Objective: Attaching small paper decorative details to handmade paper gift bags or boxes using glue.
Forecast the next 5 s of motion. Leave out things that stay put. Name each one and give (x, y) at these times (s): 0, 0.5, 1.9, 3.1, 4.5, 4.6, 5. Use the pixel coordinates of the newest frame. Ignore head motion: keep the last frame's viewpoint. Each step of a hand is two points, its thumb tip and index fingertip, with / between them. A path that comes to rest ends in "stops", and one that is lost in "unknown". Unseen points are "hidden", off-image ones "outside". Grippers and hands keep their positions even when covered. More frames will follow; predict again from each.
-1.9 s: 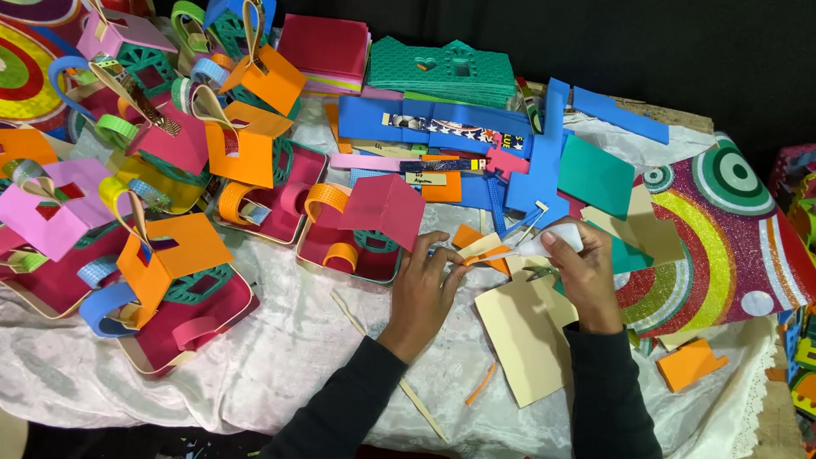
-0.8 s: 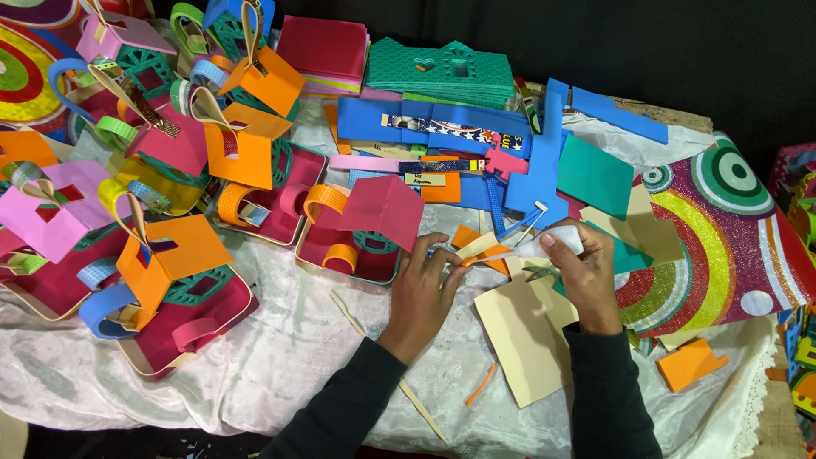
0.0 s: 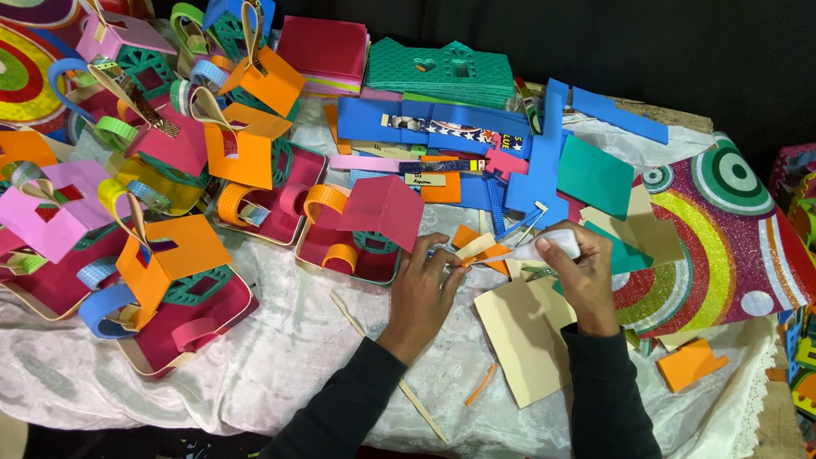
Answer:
white glue bottle: (553, 244) (556, 244) (551, 247) (557, 247) (557, 247) (565, 245) (569, 219)
right hand: (536, 240)/(534, 250) (538, 239)/(538, 248) (536, 242)/(534, 252) (538, 242)/(537, 252) (540, 243)/(539, 251) (548, 239)/(544, 247) (577, 207)/(583, 209)

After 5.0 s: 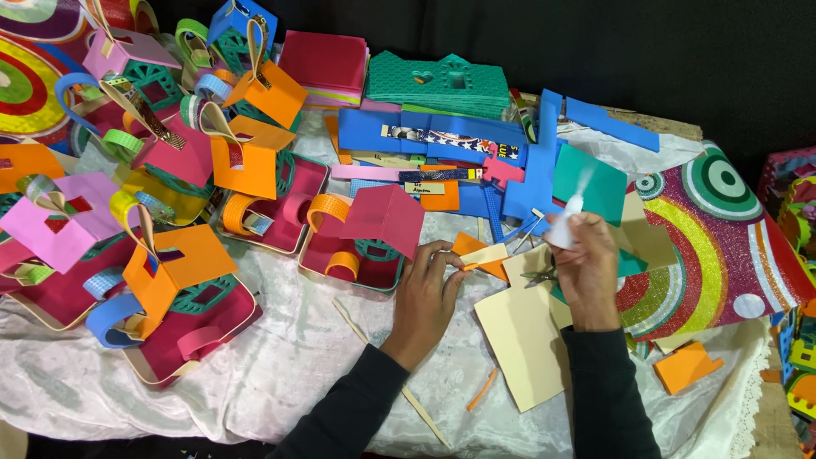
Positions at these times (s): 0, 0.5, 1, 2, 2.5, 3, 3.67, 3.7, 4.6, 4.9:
white glue bottle: (565, 226) (523, 219) stops
small orange, beige and blue foam decoration: (483, 258) (486, 257) (483, 265) (480, 270) (475, 270) (473, 273) (471, 272) (472, 272) (472, 269) (470, 265)
right hand: (572, 214)/(579, 215) (508, 251)/(503, 235) (495, 261)/(488, 253) (491, 263)/(487, 261) (481, 267)/(478, 263) (477, 273)/(474, 263) (476, 277)/(476, 265) (476, 277)/(476, 266) (475, 274)/(472, 261) (481, 257)/(472, 262)

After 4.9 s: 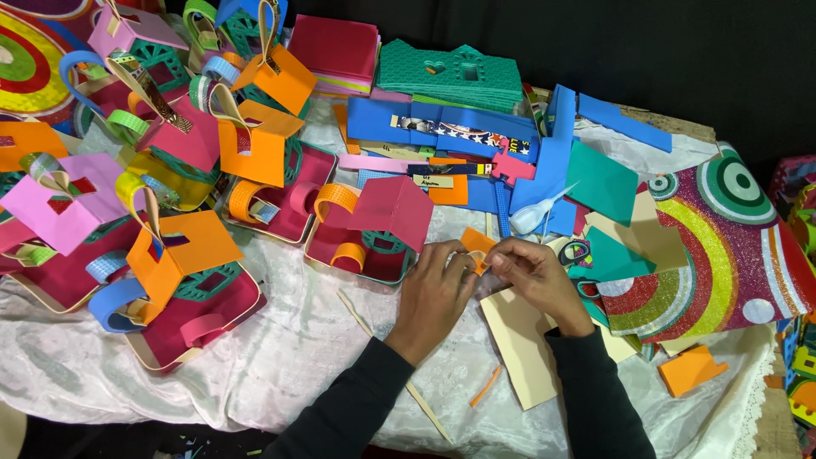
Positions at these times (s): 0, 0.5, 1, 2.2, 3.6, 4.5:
left hand: (471, 273)/(470, 266) (452, 278)/(463, 247) (455, 275)/(459, 240) (466, 266)/(463, 247) (477, 272)/(475, 244) (479, 267)/(470, 263)
right hand: (490, 254)/(481, 259) (479, 267)/(477, 263) (490, 266)/(484, 249) (493, 268)/(478, 253) (475, 272)/(478, 237) (469, 286)/(475, 248)

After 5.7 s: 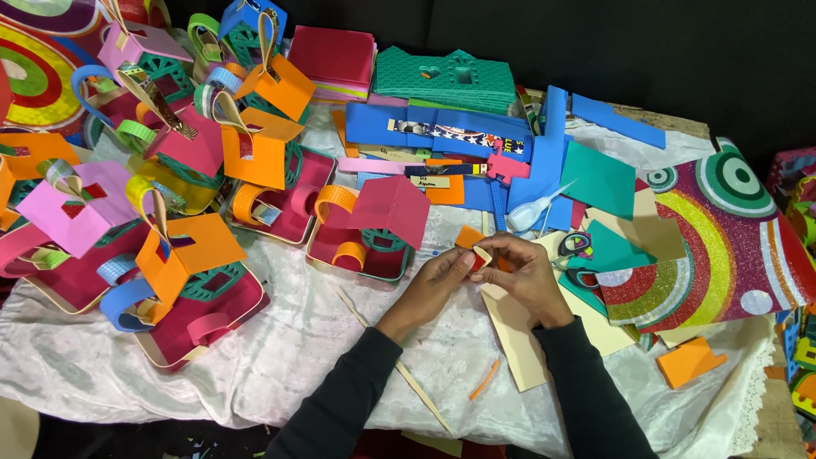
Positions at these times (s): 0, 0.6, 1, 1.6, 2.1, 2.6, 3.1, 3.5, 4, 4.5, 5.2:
small orange, beige and blue foam decoration: (479, 259) (482, 260) (495, 290) (495, 290) (478, 260) (465, 236) (468, 239) (468, 239) (468, 239) (468, 239) (472, 231)
short beige foam strip: hidden hidden hidden hidden hidden hidden (497, 210) (496, 215) (480, 237) (472, 247) (454, 236)
left hand: (469, 252)/(482, 270) (466, 254)/(486, 266) (472, 258)/(487, 261) (461, 249)/(465, 247) (449, 237)/(456, 246) (441, 237)/(445, 231) (443, 236)/(449, 231) (447, 241)/(453, 239) (450, 239)/(457, 236) (462, 250)/(463, 242) (454, 240)/(457, 233)
right hand: (469, 277)/(474, 245) (498, 260)/(479, 247) (489, 250)/(483, 253) (482, 380)/(472, 352) (484, 305)/(475, 298) (481, 226)/(489, 225) (506, 221)/(497, 218) (503, 221)/(496, 220) (486, 233)/(483, 231) (478, 247)/(476, 241) (456, 268)/(448, 248)

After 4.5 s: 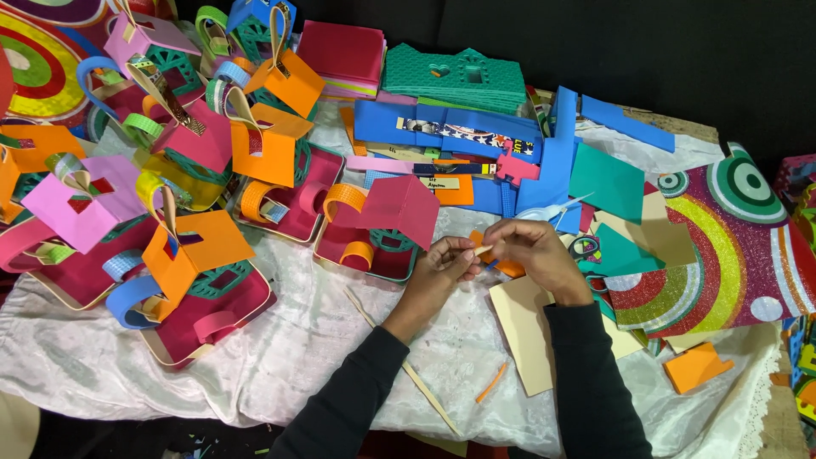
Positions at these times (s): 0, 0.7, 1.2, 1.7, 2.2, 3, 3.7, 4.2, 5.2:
short beige foam strip: (482, 250) (463, 238) (469, 239) (468, 245) (469, 239) (471, 238) (464, 238) (463, 243) (482, 238)
left hand: (472, 252)/(472, 244) (464, 243)/(467, 235) (467, 248)/(463, 229) (466, 249)/(473, 239) (464, 242)/(475, 251) (469, 250)/(468, 234) (454, 242)/(462, 230) (459, 241)/(472, 245) (473, 256)/(462, 220)
right hand: (488, 250)/(487, 244) (465, 270)/(458, 250) (478, 242)/(484, 216) (476, 250)/(476, 230) (477, 244)/(479, 239) (482, 244)/(492, 238) (510, 224)/(502, 213) (485, 238)/(487, 239) (487, 242)/(487, 241)

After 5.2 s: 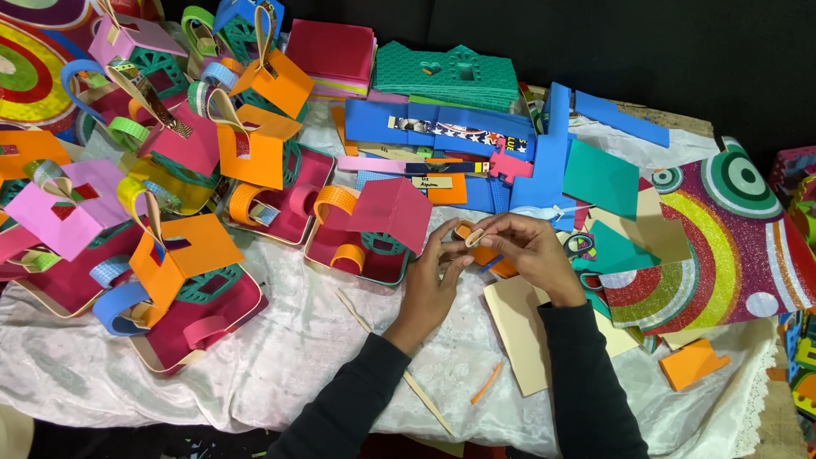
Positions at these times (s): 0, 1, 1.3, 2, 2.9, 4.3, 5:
short beige foam strip: (474, 237) (471, 244) (471, 249) (469, 250) (468, 248) (467, 254) (485, 230)
left hand: (465, 256)/(454, 219) (469, 252)/(465, 239) (466, 253)/(467, 246) (465, 251)/(467, 261) (464, 249)/(461, 251) (456, 253)/(464, 243) (472, 255)/(445, 220)
right hand: (479, 241)/(479, 240) (480, 241)/(474, 230) (477, 244)/(472, 237) (478, 244)/(472, 236) (475, 259)/(470, 253) (471, 251)/(466, 242) (493, 226)/(494, 218)

